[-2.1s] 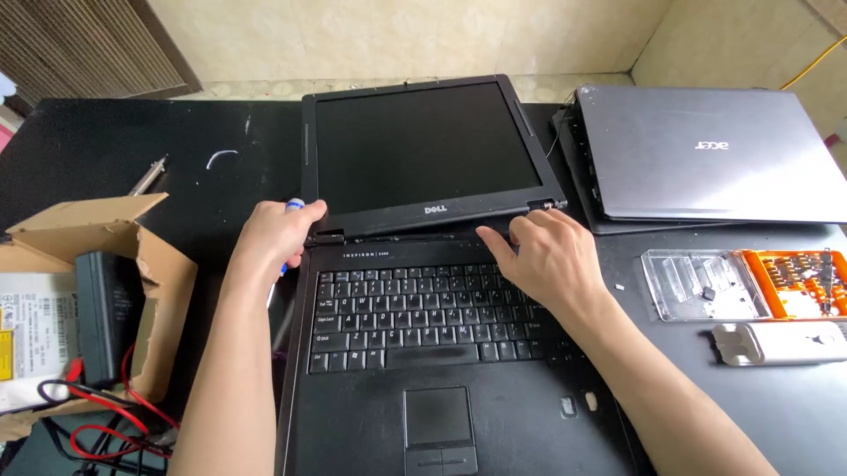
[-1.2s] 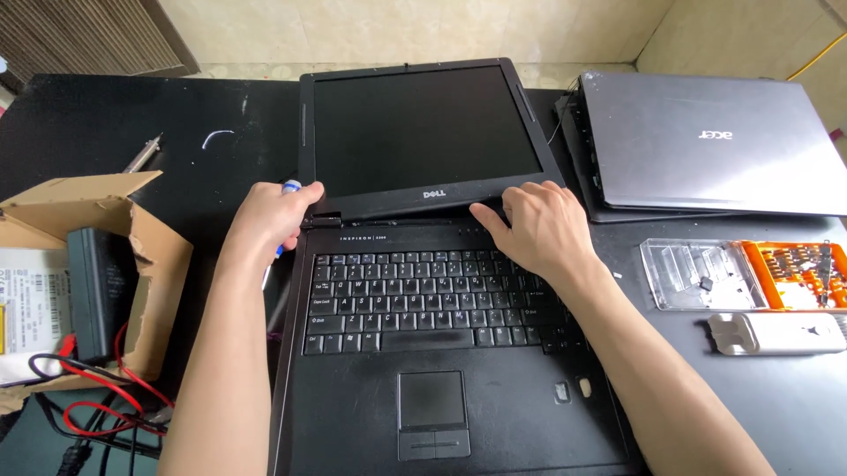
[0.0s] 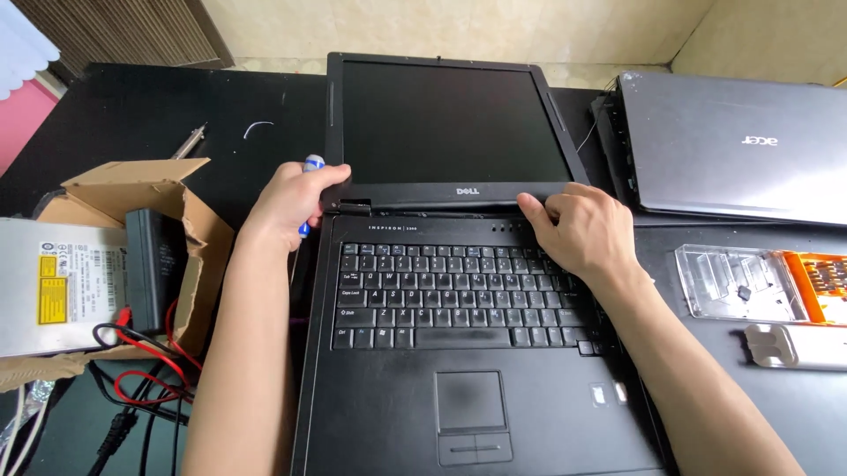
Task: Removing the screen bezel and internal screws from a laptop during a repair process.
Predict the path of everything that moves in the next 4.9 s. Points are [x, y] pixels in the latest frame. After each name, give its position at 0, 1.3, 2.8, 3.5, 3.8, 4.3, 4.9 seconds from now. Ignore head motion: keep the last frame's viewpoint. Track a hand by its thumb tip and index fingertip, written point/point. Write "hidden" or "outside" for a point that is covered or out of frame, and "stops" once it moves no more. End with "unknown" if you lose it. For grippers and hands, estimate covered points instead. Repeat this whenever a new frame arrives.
black Dell laptop screen assembly: [450, 127] [460, 136] [462, 133] [473, 90] [483, 69] [489, 61] [482, 61]
blue and white screwdriver: [308, 205] [322, 216] [322, 214] [320, 204] [317, 202] [319, 203] [315, 211]
black plastic hinge cover strip: [450, 229] [462, 240] [464, 239] [467, 233] stops
left hand: [350, 170]/[337, 192] [365, 194]/[351, 202] [369, 206]/[339, 205] [363, 186]/[341, 165] [361, 194]/[341, 160] [356, 199]/[336, 168] [368, 200]/[357, 171]
right hand: [522, 198]/[561, 237] [531, 257]/[571, 248] [497, 254]/[520, 233] [481, 244]/[517, 231] [562, 154]/[605, 119] [595, 189]/[623, 141] [608, 171]/[635, 137]

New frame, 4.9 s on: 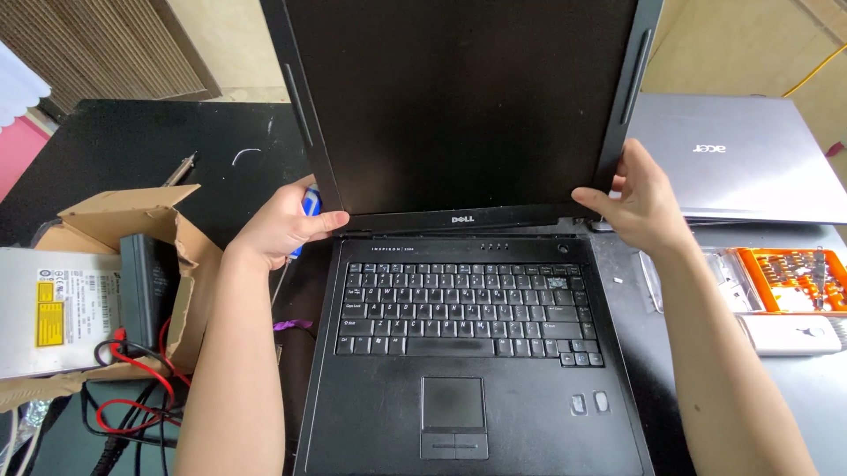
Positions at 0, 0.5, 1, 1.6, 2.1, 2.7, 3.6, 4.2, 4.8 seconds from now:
black Dell laptop screen assembly: [462, 90] [458, 117] [452, 152] [454, 150] [450, 153] [457, 155] [462, 135] [462, 157] [459, 138]
blue and white screwdriver: [304, 227] [311, 220] [319, 226] stops
left hand: [357, 217]/[345, 189] [350, 187]/[338, 187] [345, 193]/[335, 207] [347, 193]/[331, 206] [346, 199]/[320, 199] [350, 200]/[322, 199] [352, 192]/[334, 191] [355, 198]/[348, 206] [356, 200]/[346, 198]
right hand: [577, 190]/[599, 159] [578, 180]/[585, 158] [573, 179]/[580, 170] [580, 184]/[580, 163] [581, 195]/[581, 163] [581, 205]/[572, 188] [587, 211]/[584, 186] [578, 222]/[572, 212] [572, 205]/[570, 180]

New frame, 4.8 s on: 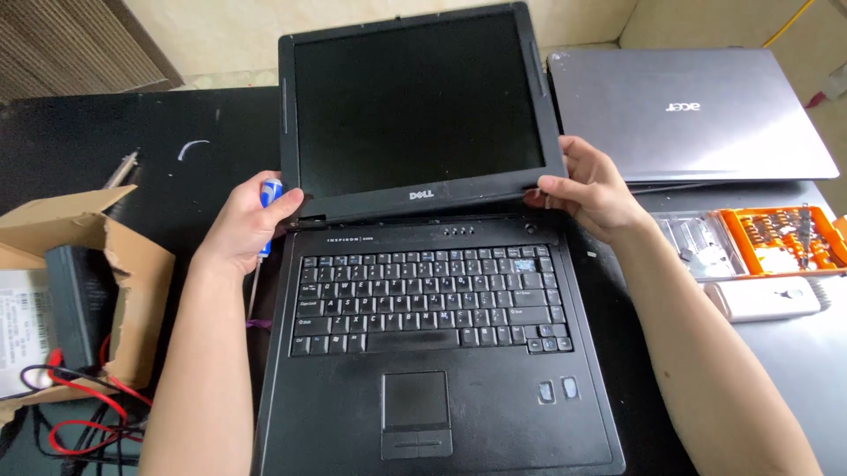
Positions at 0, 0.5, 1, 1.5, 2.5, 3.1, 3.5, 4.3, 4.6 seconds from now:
black Dell laptop screen assembly: [414, 114] [404, 114] [411, 130] [410, 129] [412, 129] [410, 130] [410, 131] [413, 128] [418, 107]
black plastic hinge cover strip: [417, 237] [417, 237] [420, 237] [415, 236] [428, 280] [654, 99] [688, 128] [697, 131] [697, 131]
left hand: [308, 190]/[299, 188] [305, 178]/[298, 200] [307, 180]/[300, 206] [303, 181]/[299, 197] [301, 181]/[298, 204] [297, 179]/[283, 214] [296, 180]/[277, 215] [301, 184]/[299, 199] [305, 178]/[298, 178]
right hand: [542, 179]/[540, 152] [543, 169]/[556, 120] [457, 246]/[480, 220] [447, 256]/[494, 227] [489, 268]/[484, 265] [699, 138]/[687, 99] [663, 130]/[676, 106] [524, 157]/[543, 183] [539, 163]/[538, 159]

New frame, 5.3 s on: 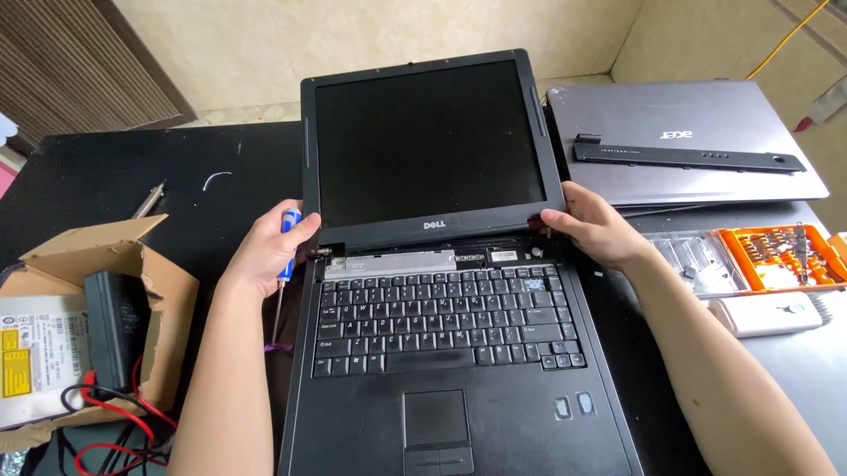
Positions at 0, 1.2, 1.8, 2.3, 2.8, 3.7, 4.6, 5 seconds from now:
black Dell laptop screen assembly: [426, 148] [423, 136] [426, 133] [427, 135] [424, 135] [429, 112] [426, 101] [428, 69]
blue and white screwdriver: [288, 247] [282, 249] [286, 248] [293, 273] hidden hidden hidden [265, 263]
left hand: [320, 217]/[316, 214] [313, 223]/[310, 205] [318, 223]/[306, 188] [303, 190]/[311, 202] [298, 189]/[312, 208] [295, 170]/[295, 173] [295, 175]/[303, 185] [278, 149]/[270, 154]
right hand: [545, 213]/[541, 207] [546, 203]/[538, 176] [537, 222]/[528, 189] [550, 178]/[559, 160] [549, 181]/[546, 187] [537, 193]/[534, 172] [556, 161]/[549, 161] [595, 151]/[602, 143]

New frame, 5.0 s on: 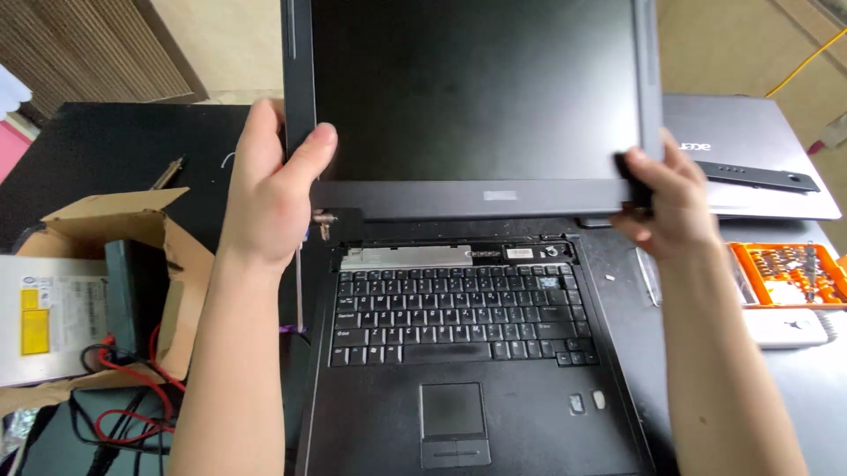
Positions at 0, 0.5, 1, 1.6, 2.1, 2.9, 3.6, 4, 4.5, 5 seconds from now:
black Dell laptop screen assembly: [476, 59] [554, 101] [563, 196] [567, 265] [497, 321] [479, 345] [524, 348] [523, 342] stops
blue and white screwdriver: [303, 241] [308, 263] [312, 286] [362, 270] [371, 251] [386, 219] [295, 168] [352, 154] [368, 160] [366, 152]
left hand: [326, 128]/[316, 132] [362, 177]/[363, 107] [365, 144]/[325, 129] [404, 189]/[403, 214] [383, 192]/[355, 226] [431, 223]/[416, 234] [310, 160]/[303, 103] [380, 145]/[361, 133] [389, 135]/[362, 125] [387, 126]/[364, 117]
right hand: [629, 154]/[635, 147] [766, 118]/[732, 113] [743, 122]/[772, 71] outside/[776, 96] [626, 253]/[692, 269] [489, 224]/[487, 237] [468, 208]/[502, 222] [421, 204]/[435, 202] [407, 210]/[432, 225] [407, 204]/[432, 224]

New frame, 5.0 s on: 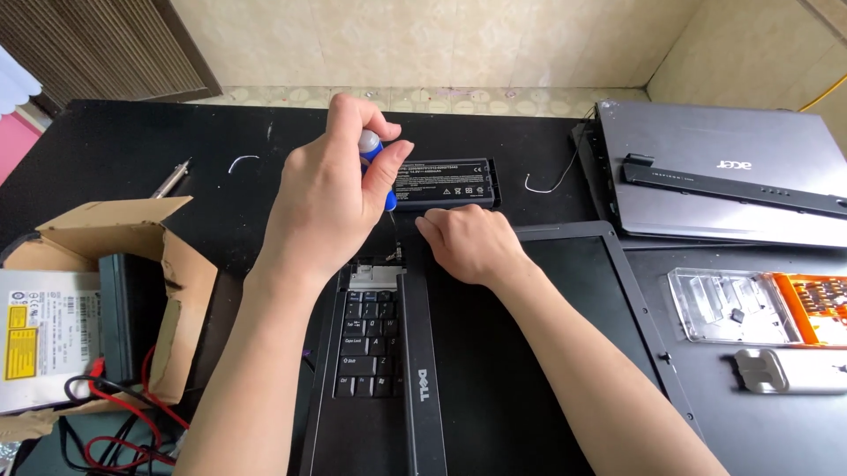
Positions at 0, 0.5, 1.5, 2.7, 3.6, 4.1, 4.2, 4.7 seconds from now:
black Dell laptop screen assembly: [540, 370] [541, 369] [529, 361] [530, 364] [545, 369] [580, 422] [582, 424] [574, 423]
blue and white screwdriver: [379, 172] [380, 174] [374, 176] [368, 178] [330, 170] [310, 208] [326, 216] [354, 211]
left hand: [403, 144]/[377, 133] [386, 195]/[391, 136] [377, 200]/[386, 142] [374, 199]/[378, 145] [346, 186]/[333, 124] [340, 229]/[289, 145] [347, 235]/[324, 165] [368, 239]/[361, 159]
right hand: [420, 220]/[446, 242] [420, 219]/[440, 237] [424, 214]/[440, 229] [422, 215]/[444, 234] [423, 205]/[449, 226] [443, 210]/[485, 235] [444, 213]/[486, 235] [437, 220]/[473, 242]

